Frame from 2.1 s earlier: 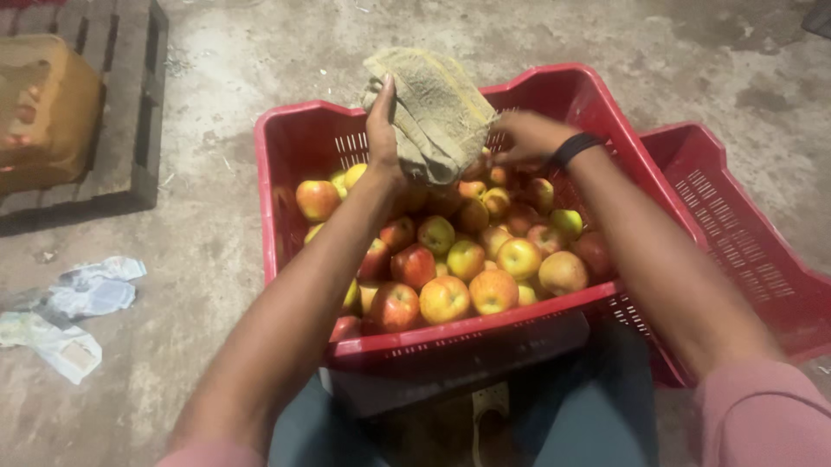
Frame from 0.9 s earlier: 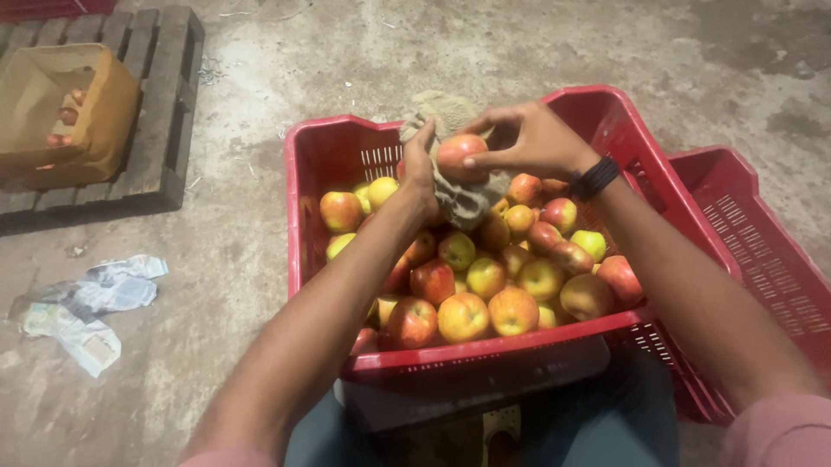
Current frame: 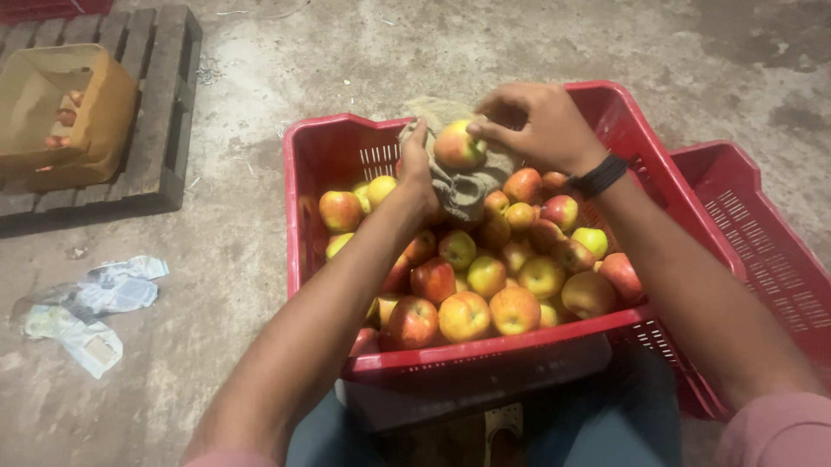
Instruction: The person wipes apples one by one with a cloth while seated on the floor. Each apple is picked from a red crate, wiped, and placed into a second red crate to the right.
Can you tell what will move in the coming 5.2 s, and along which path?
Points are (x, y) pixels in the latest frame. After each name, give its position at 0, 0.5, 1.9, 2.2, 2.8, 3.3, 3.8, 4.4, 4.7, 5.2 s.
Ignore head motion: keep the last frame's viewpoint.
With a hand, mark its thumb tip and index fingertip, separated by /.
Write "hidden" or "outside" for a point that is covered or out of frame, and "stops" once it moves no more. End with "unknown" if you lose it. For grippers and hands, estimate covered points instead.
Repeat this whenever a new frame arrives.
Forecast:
red and yellow apple: (460, 147) (468, 163) (475, 146) (474, 137) (466, 149) (471, 151) (458, 149) (458, 159) (464, 161) (460, 154)
left hand: (422, 122)/(473, 136) (432, 120)/(473, 129) (440, 130)/(477, 142) (435, 121)/(482, 128) (434, 124)/(480, 135) (436, 128)/(478, 134) (433, 128)/(477, 137) (428, 128)/(475, 133) (430, 127)/(479, 141) (423, 131)/(468, 135)
right hand: (472, 134)/(480, 115) (466, 142)/(465, 144) (471, 122)/(492, 133) (467, 163)/(467, 109) (482, 163)/(454, 127) (475, 154)/(464, 119) (462, 163)/(461, 126) (459, 182)/(449, 136) (455, 163)/(450, 149) (460, 178)/(446, 131)

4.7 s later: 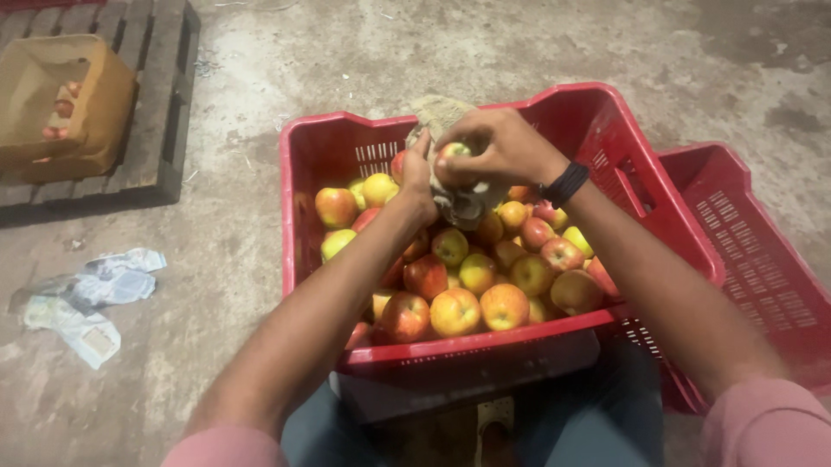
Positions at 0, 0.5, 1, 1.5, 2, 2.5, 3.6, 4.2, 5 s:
red and yellow apple: (456, 162) (451, 156) (461, 157) (445, 153) (443, 149) (444, 149) (450, 143) (457, 146) (466, 165)
left hand: (426, 127)/(473, 141) (419, 131)/(463, 135) (420, 130)/(457, 131) (415, 130)/(453, 127) (414, 124)/(454, 126) (412, 125)/(461, 133) (417, 127)/(464, 135) (423, 123)/(473, 135) (432, 128)/(472, 138)
right hand: (447, 164)/(443, 150) (451, 179)/(438, 133) (459, 166)/(438, 131) (450, 176)/(437, 134) (440, 167)/(432, 125) (455, 172)/(455, 131) (458, 156)/(459, 128) (465, 157)/(483, 142) (464, 143)/(485, 158)

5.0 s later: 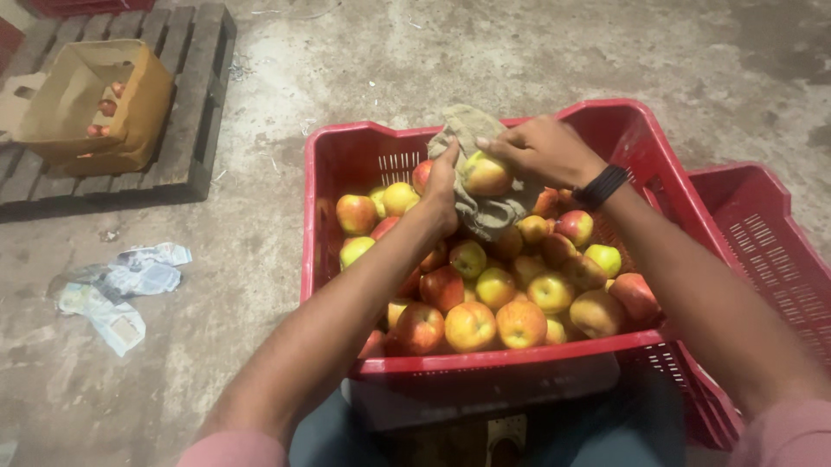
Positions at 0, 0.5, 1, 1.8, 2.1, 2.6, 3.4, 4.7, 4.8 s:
red and yellow apple: (487, 174) (484, 170) (475, 159) (478, 147) (490, 151) (484, 156) (483, 167) (486, 176) (487, 159)
left hand: (454, 136)/(494, 148) (456, 135)/(503, 151) (443, 137)/(484, 144) (448, 137)/(491, 142) (438, 137)/(477, 138) (446, 137)/(492, 143) (453, 137)/(499, 152) (457, 131)/(493, 148) (460, 129)/(498, 145)
right hand: (485, 152)/(506, 167) (481, 155)/(492, 163) (484, 169)/(485, 152) (484, 175)/(472, 124) (483, 176)/(481, 124) (491, 180)/(474, 136) (487, 186)/(468, 133) (490, 183)/(473, 141) (490, 168)/(480, 124)

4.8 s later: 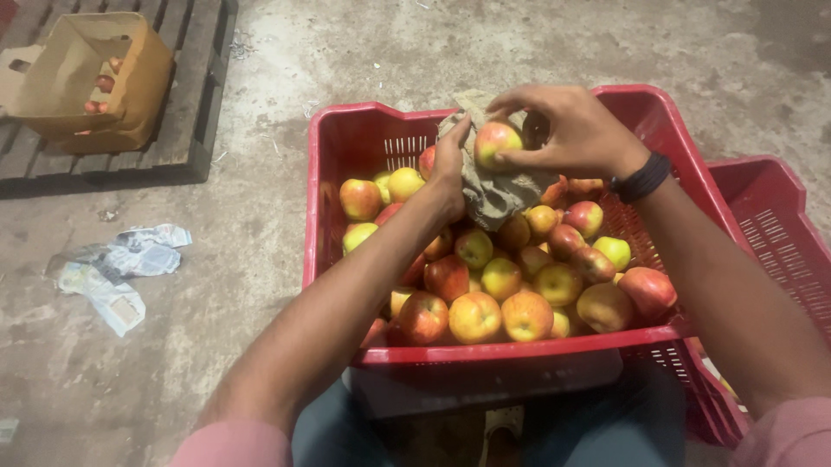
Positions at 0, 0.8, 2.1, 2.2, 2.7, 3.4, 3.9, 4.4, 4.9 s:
beige cloth: (493, 176) (492, 175) (491, 172) (480, 157) (497, 149) (476, 123) (466, 119) (486, 158) (477, 170)
red and yellow apple: (499, 145) (491, 133) (502, 172) (522, 154) (743, 200) hidden hidden hidden hidden
yellow apple with red blush: hidden hidden hidden hidden hidden hidden hidden (524, 118) (491, 148)
left hand: (469, 113)/(508, 131) (468, 118)/(507, 122) (466, 119)/(507, 132) (461, 108)/(501, 115) (465, 106)/(508, 107) (427, 87)/(466, 79) (418, 83)/(458, 73) (455, 99)/(491, 106) (453, 98)/(501, 120)
right hand: (502, 155)/(492, 108) (487, 155)/(489, 96) (510, 187)/(481, 147) (536, 174)/(508, 128) (752, 147)/(773, 139) (479, 208)/(482, 201) (497, 196)/(504, 183) (537, 109)/(535, 87) (501, 151)/(495, 123)

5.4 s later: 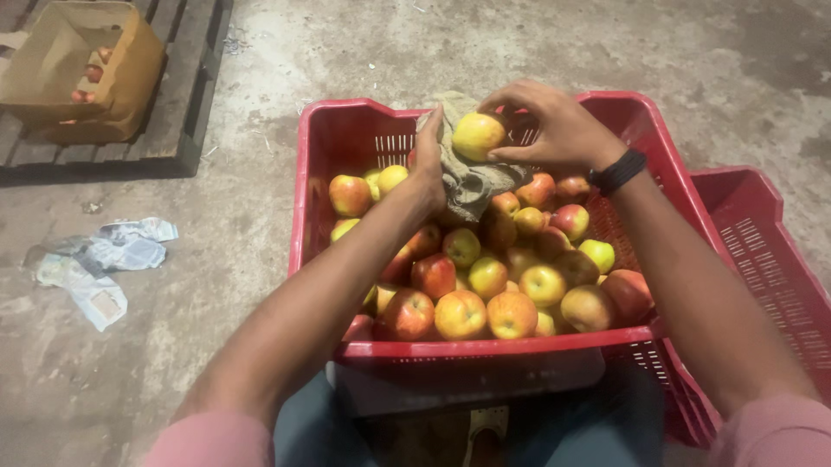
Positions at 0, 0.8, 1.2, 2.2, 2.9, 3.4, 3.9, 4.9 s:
beige cloth: (473, 166) (478, 174) (472, 175) (477, 180) (477, 175) (482, 179) (488, 186) (478, 177)
yellow apple with red blush: (478, 136) (478, 157) (474, 144) (476, 149) (482, 161) (490, 149) (490, 154) (486, 134)
left hand: (436, 106)/(474, 114) (438, 114)/(473, 119) (434, 112)/(467, 123) (423, 107)/(485, 125) (431, 105)/(485, 117) (442, 106)/(499, 120) (452, 114)/(506, 137) (438, 107)/(488, 122)
right hand: (494, 152)/(487, 112) (482, 141)/(483, 147) (480, 153)/(479, 130) (477, 122)/(462, 129) (467, 148)/(467, 139) (479, 138)/(484, 136) (476, 146)/(475, 135) (506, 156)/(496, 112)

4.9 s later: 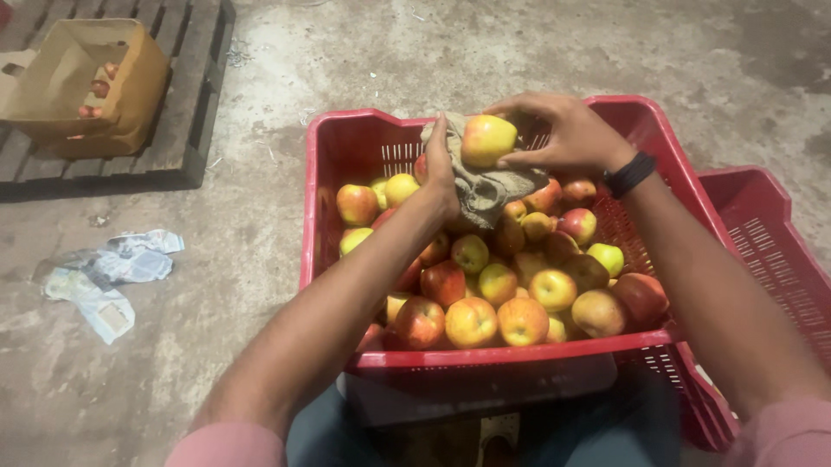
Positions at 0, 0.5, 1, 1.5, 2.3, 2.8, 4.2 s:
left hand: (439, 114)/(490, 127) (437, 109)/(499, 128) (437, 113)/(498, 129) (444, 117)/(504, 134) (447, 120)/(505, 132) (447, 116)/(500, 123) (441, 115)/(496, 130)
right hand: (508, 161)/(498, 118) (490, 157)/(485, 116) (490, 159)/(487, 123) (499, 153)/(502, 116) (494, 165)/(481, 111) (498, 159)/(479, 106) (489, 164)/(477, 112)

